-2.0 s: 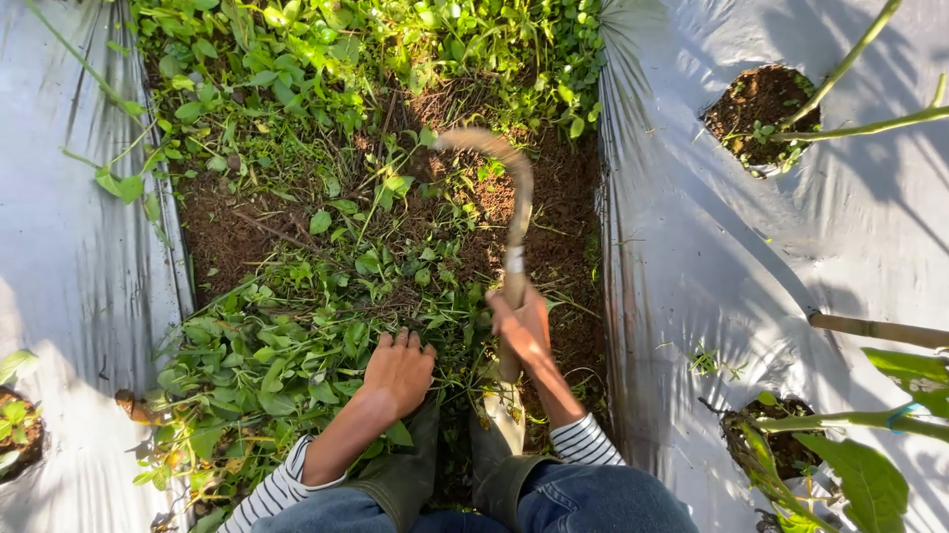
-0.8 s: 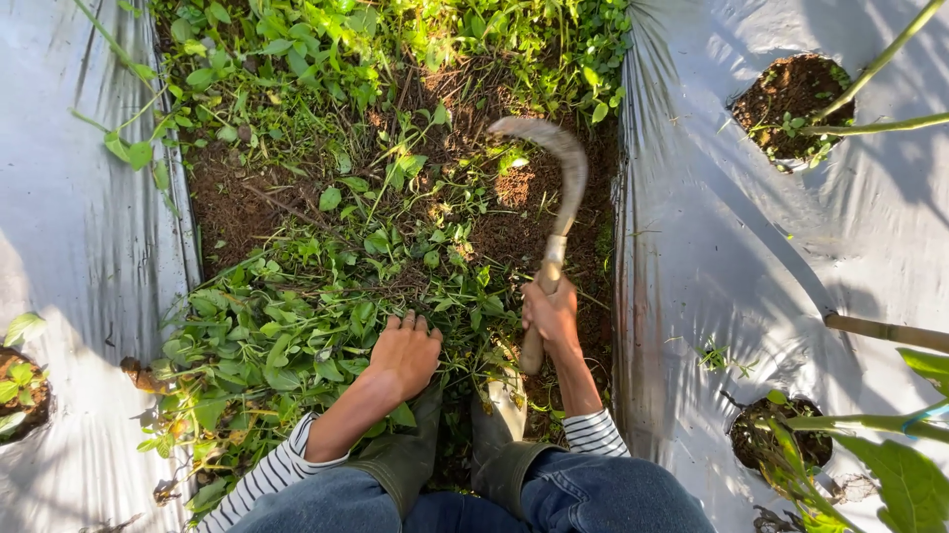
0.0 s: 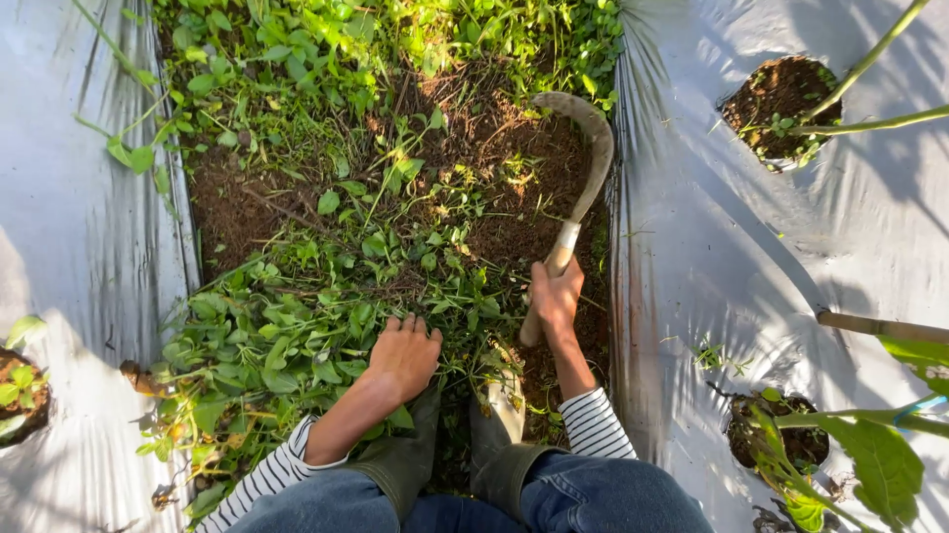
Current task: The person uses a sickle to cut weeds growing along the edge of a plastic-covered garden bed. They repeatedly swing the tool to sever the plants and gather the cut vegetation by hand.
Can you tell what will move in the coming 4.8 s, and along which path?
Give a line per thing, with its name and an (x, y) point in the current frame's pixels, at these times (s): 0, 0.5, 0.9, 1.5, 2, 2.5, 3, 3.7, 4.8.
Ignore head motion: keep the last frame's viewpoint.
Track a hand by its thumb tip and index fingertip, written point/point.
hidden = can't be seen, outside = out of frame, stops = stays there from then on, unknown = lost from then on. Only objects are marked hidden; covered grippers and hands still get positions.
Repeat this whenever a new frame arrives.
curved sickle with wooden handle: (574, 222) (550, 228) (595, 237) (575, 240) (595, 220) (579, 228) (575, 213) (584, 225) (593, 211)
left hand: (436, 362)/(434, 333) (437, 359)/(436, 332) (437, 358)/(436, 331) (437, 360)/(437, 335) (434, 359)/(436, 335) (441, 358)/(451, 319) (454, 349)/(466, 312) (439, 354)/(441, 311) (440, 357)/(442, 319)
right hand: (539, 266)/(542, 267) (520, 277)/(524, 276) (547, 274)/(551, 274) (539, 290)/(541, 289) (553, 260)/(555, 256) (542, 275)/(544, 273) (545, 258)/(547, 253) (544, 275)/(563, 267) (562, 259)/(572, 252)

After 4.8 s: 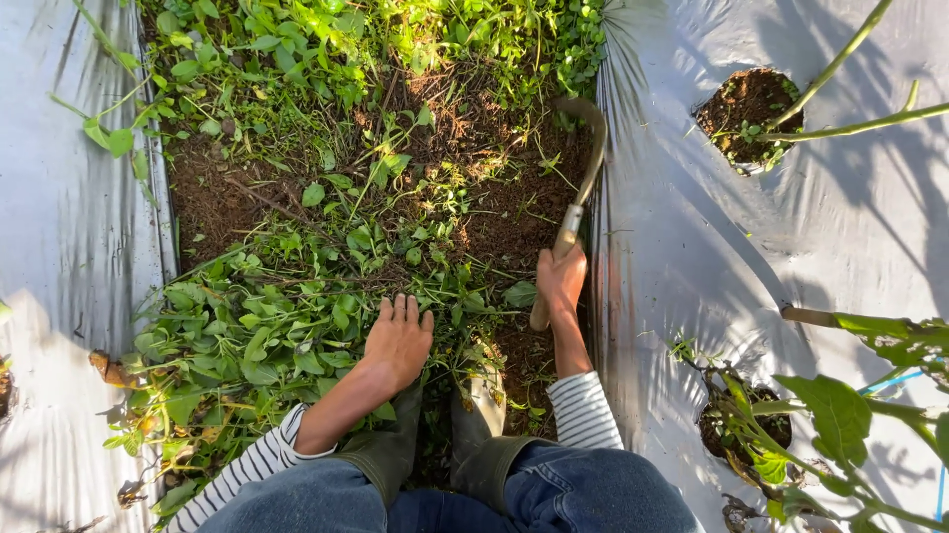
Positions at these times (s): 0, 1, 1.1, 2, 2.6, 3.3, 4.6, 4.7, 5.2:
curved sickle with wooden handle: (575, 210) (590, 208) (596, 201) (575, 214) (557, 213) (574, 213) (545, 223) (553, 224) (539, 207)
right hand: (545, 256)/(555, 250) (554, 257)/(563, 249) (557, 243)/(567, 232) (533, 260)/(535, 256) (527, 259)/(527, 259) (538, 260)/(540, 257) (513, 273)/(515, 274) (519, 272)/(522, 274) (505, 256)/(507, 255)

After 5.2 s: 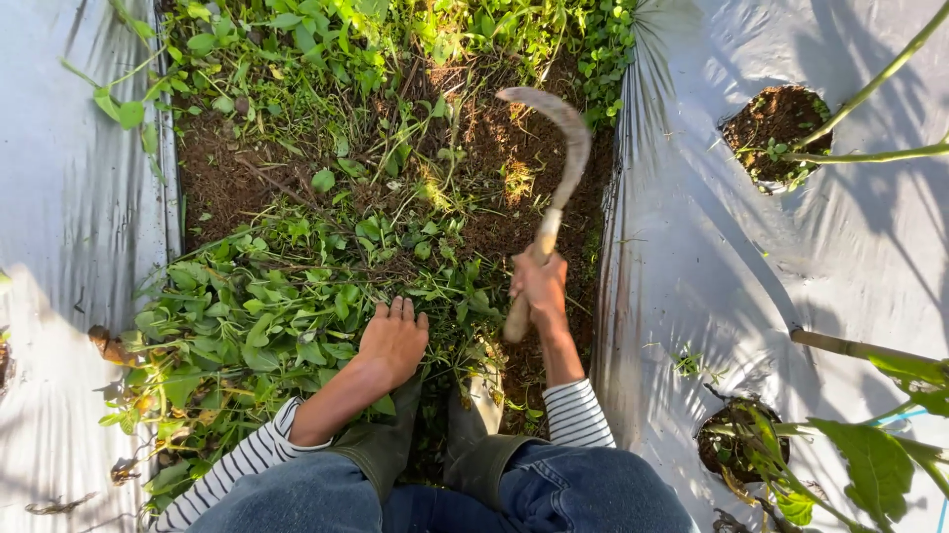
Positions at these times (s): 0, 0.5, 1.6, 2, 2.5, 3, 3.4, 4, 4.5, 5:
curved sickle with wooden handle: (555, 212) (574, 192) (481, 220) (440, 241) (530, 204) (611, 177) (623, 178) (624, 184) (641, 136) (615, 157)
pile of cut green weeds: (282, 320) (282, 320) (281, 314) (283, 316) (312, 313) (283, 303) stops
left hand: (415, 345)/(421, 318) (415, 337)/(425, 314) (406, 285)/(400, 256) (390, 281)/(378, 251) (444, 305)/(436, 279) (452, 314)/(453, 285) (452, 301)/(461, 278) stops
right hand: (516, 259)/(518, 258) (531, 234)/(535, 235) (479, 277)/(480, 274) (468, 297)/(467, 293) (505, 243)/(512, 258) (575, 213)/(574, 226) (601, 206)/(594, 231) (599, 210)/(592, 235) (615, 159)/(602, 182) (591, 180)/(583, 213)

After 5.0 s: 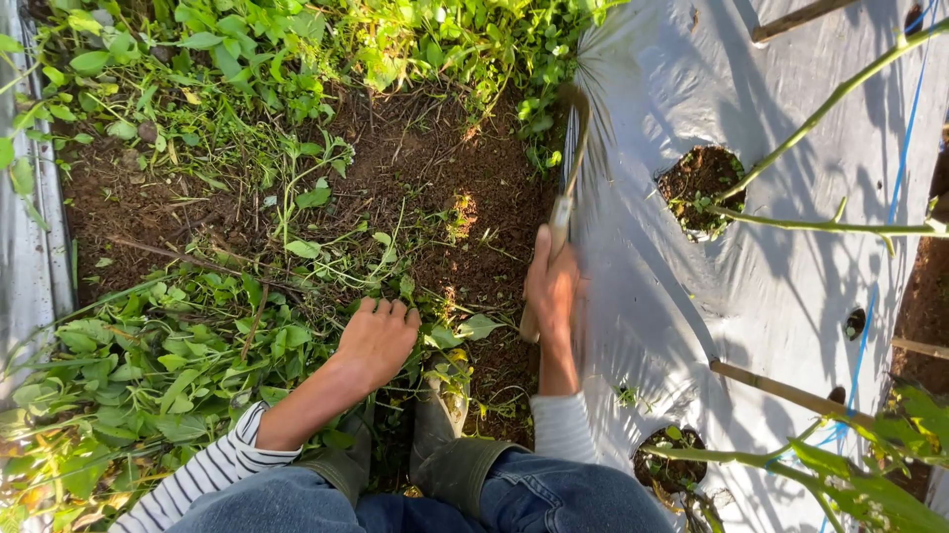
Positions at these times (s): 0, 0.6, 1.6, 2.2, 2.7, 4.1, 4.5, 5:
curved sickle with wooden handle: (564, 207) (563, 224) (561, 269) (546, 247) (505, 256) (557, 224) (562, 202) (558, 215)
left hand: (400, 339)/(409, 315) (397, 340)/(405, 315) (396, 340)/(407, 318) (396, 341)/(407, 318) (393, 340)/(404, 318) (390, 351)/(389, 316) (381, 346)/(382, 312) (382, 350)/(382, 318)
right hand: (542, 230)/(533, 259) (543, 249)/(537, 268) (542, 294)/(531, 316) (525, 271)/(522, 287) (489, 286)/(491, 307) (536, 249)/(516, 270) (542, 223)/(520, 243) (540, 276)/(522, 260)

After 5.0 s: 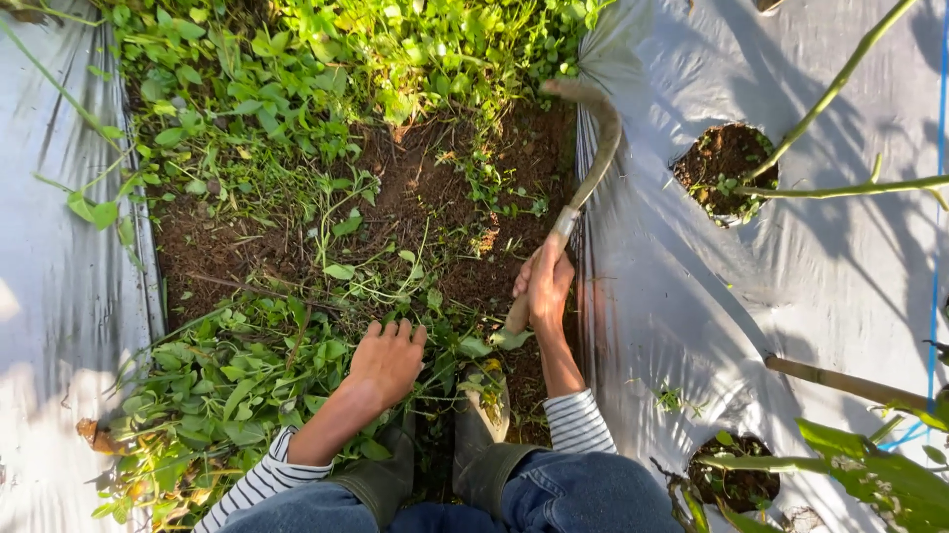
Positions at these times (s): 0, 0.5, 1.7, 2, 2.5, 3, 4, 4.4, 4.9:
curved sickle with wooden handle: (569, 213) (545, 205) (515, 245) (542, 225) (516, 226) (494, 240) (504, 246) (526, 206) (538, 192)
left hand: (420, 361)/(419, 330) (420, 359)/(420, 329) (423, 358)/(424, 328) (415, 357)/(420, 326) (405, 352)/(413, 327) (408, 354)/(417, 327) (402, 348)/(411, 324) (401, 335)/(399, 309) (399, 338)/(398, 315)
right hand: (556, 275)/(540, 261) (535, 229)/(516, 253) (489, 282)/(493, 320) (503, 268)/(508, 276) (486, 269)/(492, 276) (481, 294)/(482, 293) (486, 300)/(490, 299) (486, 252)/(490, 256) (483, 247)/(490, 248)

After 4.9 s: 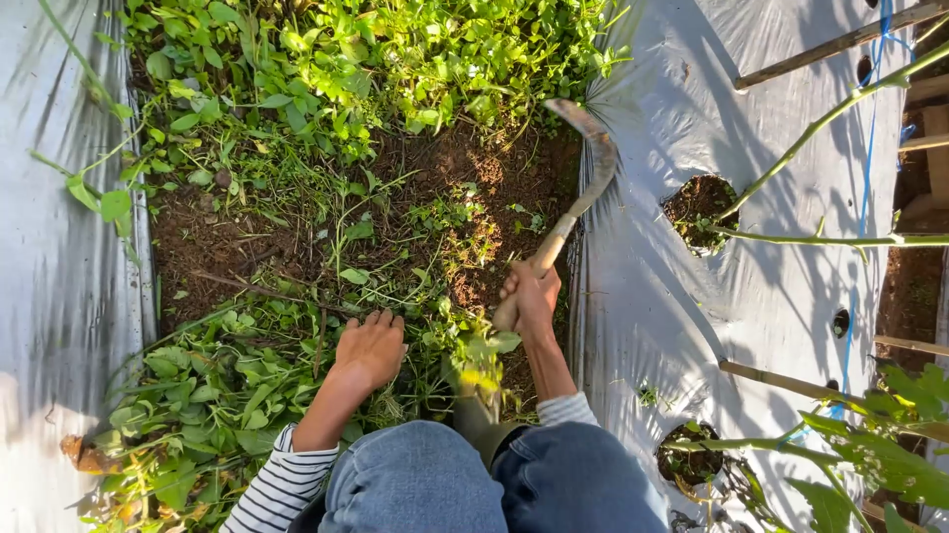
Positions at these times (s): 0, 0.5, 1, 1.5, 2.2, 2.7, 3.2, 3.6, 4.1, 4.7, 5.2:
curved sickle with wooden handle: (568, 221) (563, 186) (551, 177) (469, 193) (528, 145) (539, 129) (552, 127) (502, 138) (521, 128) (510, 80) (484, 80)
left hand: (403, 344)/(397, 321) (396, 350)/(389, 328) (381, 358)/(370, 333) (388, 358)/(376, 328) (382, 358)/(371, 327) stops
right hand: (513, 264)/(519, 265) (509, 227)/(513, 223) (503, 225)/(502, 224) (467, 252)/(465, 249) (495, 193)/(493, 189) (498, 185)/(499, 177) (507, 174)/(511, 174) (478, 206)/(483, 197) (481, 184)/(485, 182) (464, 126)/(473, 120) (451, 137)/(450, 132)

